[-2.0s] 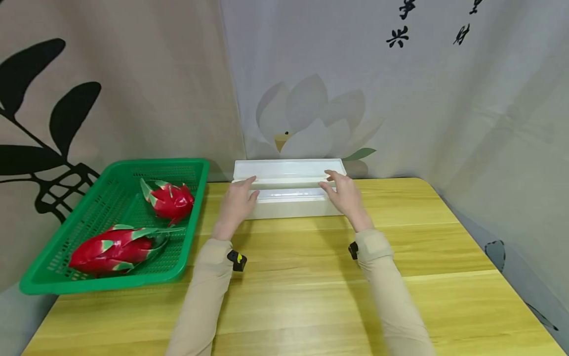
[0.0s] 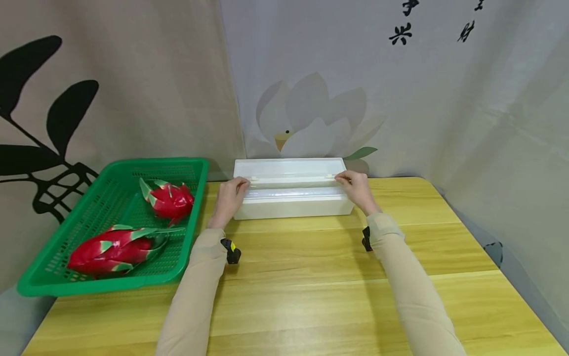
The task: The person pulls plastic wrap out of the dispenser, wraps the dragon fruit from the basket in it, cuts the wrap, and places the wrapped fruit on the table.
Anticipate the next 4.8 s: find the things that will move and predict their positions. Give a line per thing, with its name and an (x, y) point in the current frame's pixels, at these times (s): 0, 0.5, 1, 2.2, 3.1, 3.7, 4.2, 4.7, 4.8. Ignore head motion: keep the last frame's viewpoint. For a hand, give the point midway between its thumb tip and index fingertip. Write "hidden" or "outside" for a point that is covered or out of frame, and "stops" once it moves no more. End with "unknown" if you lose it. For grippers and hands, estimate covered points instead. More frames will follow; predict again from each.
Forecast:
clear plastic wrap: (293, 186) (292, 185) (292, 183) (294, 177) (294, 173) (294, 171) (295, 169) stops
left hand: (244, 182) (243, 179) (242, 174) (239, 164) (237, 156) (236, 151) (236, 148) (234, 143) (234, 142)
right hand: (330, 178) (332, 174) (334, 171) (338, 159) (341, 152) (343, 149) (345, 144) stops

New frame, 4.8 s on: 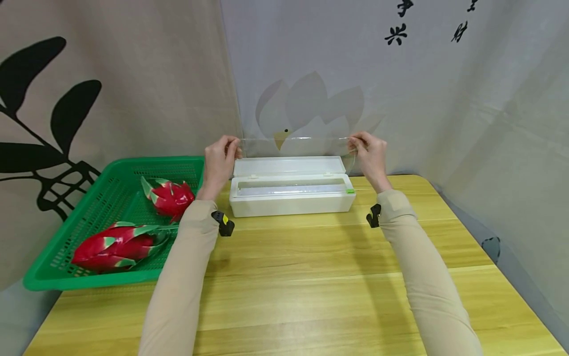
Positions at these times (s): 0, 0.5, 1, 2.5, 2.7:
left hand: (234, 141) (234, 138) (232, 136) (228, 128) (228, 126)
right hand: (343, 139) (345, 136) (346, 134) (348, 124) (349, 122)

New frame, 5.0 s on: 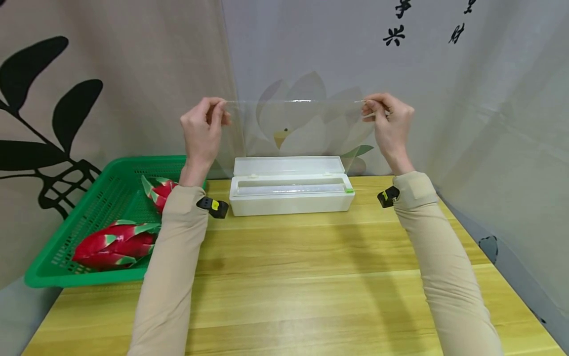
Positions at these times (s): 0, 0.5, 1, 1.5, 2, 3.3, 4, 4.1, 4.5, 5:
clear plastic wrap: (293, 142) (292, 140) (293, 139) (295, 149) (299, 180) (298, 241) (296, 256) stops
left hand: (221, 103) (218, 99) (215, 96) (216, 115) (213, 171) (225, 302) (231, 322) (231, 322) (238, 313) (240, 317)
right hand: (359, 99) (362, 95) (364, 92) (373, 112) (386, 167) (372, 287) (354, 304) (353, 304) (352, 304) (364, 307)

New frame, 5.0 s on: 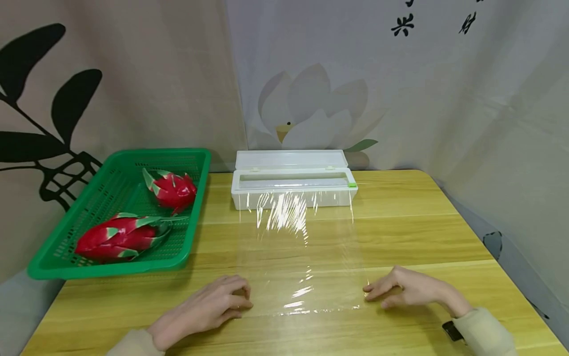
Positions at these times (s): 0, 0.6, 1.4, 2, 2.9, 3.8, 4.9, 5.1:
large red dragon fruit: (118, 238) (118, 238) (118, 238) (118, 238) (118, 238) (122, 237) (139, 207) (156, 204)
left hand: (243, 311) (243, 311) (237, 312) (204, 244) (129, 233) (132, 234) (142, 211) (158, 209)
right hand: (368, 303) (355, 277) unknown

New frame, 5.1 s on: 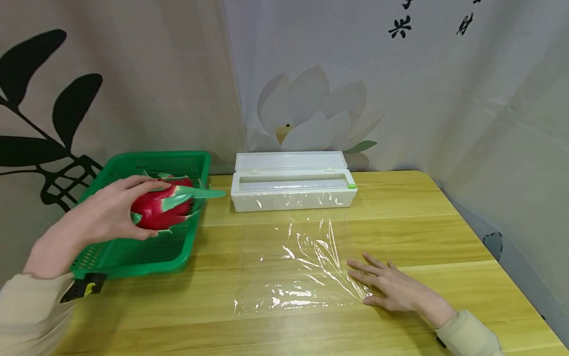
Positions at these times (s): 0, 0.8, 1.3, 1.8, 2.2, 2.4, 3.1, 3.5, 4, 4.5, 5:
large red dragon fruit: (156, 207) (206, 219) (227, 211) (276, 232) (296, 246) (299, 247) (296, 245) stops
left hand: (158, 211) (207, 225) (226, 220) (275, 239) (297, 252) (301, 253) (284, 251) (260, 258) (247, 309) (245, 307) (244, 287)

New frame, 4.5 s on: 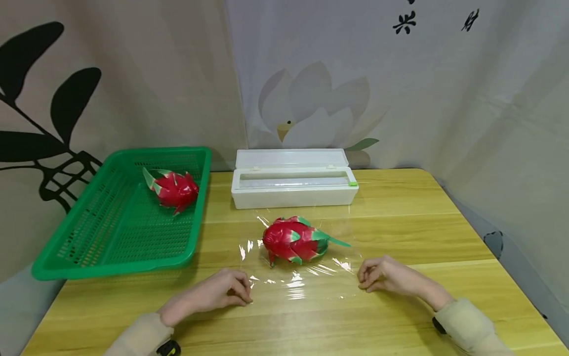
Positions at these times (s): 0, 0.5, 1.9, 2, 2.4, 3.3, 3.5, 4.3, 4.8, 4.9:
clear plastic wrap: (299, 254) (299, 249) (297, 233) (297, 233) (296, 231) (295, 222) (296, 219) (295, 214) stops
large red dragon fruit: (294, 240) (294, 240) (294, 240) (294, 240) (295, 238) (293, 227) (293, 222) (293, 216) stops
left hand: (245, 305) (245, 284) (259, 231) (259, 230) (268, 233) (267, 211) (267, 206) (282, 214) stops
right hand: (357, 292) (354, 275) (324, 227) (321, 227) (314, 238) (310, 219) (311, 217) (308, 201) (304, 215) (303, 215)

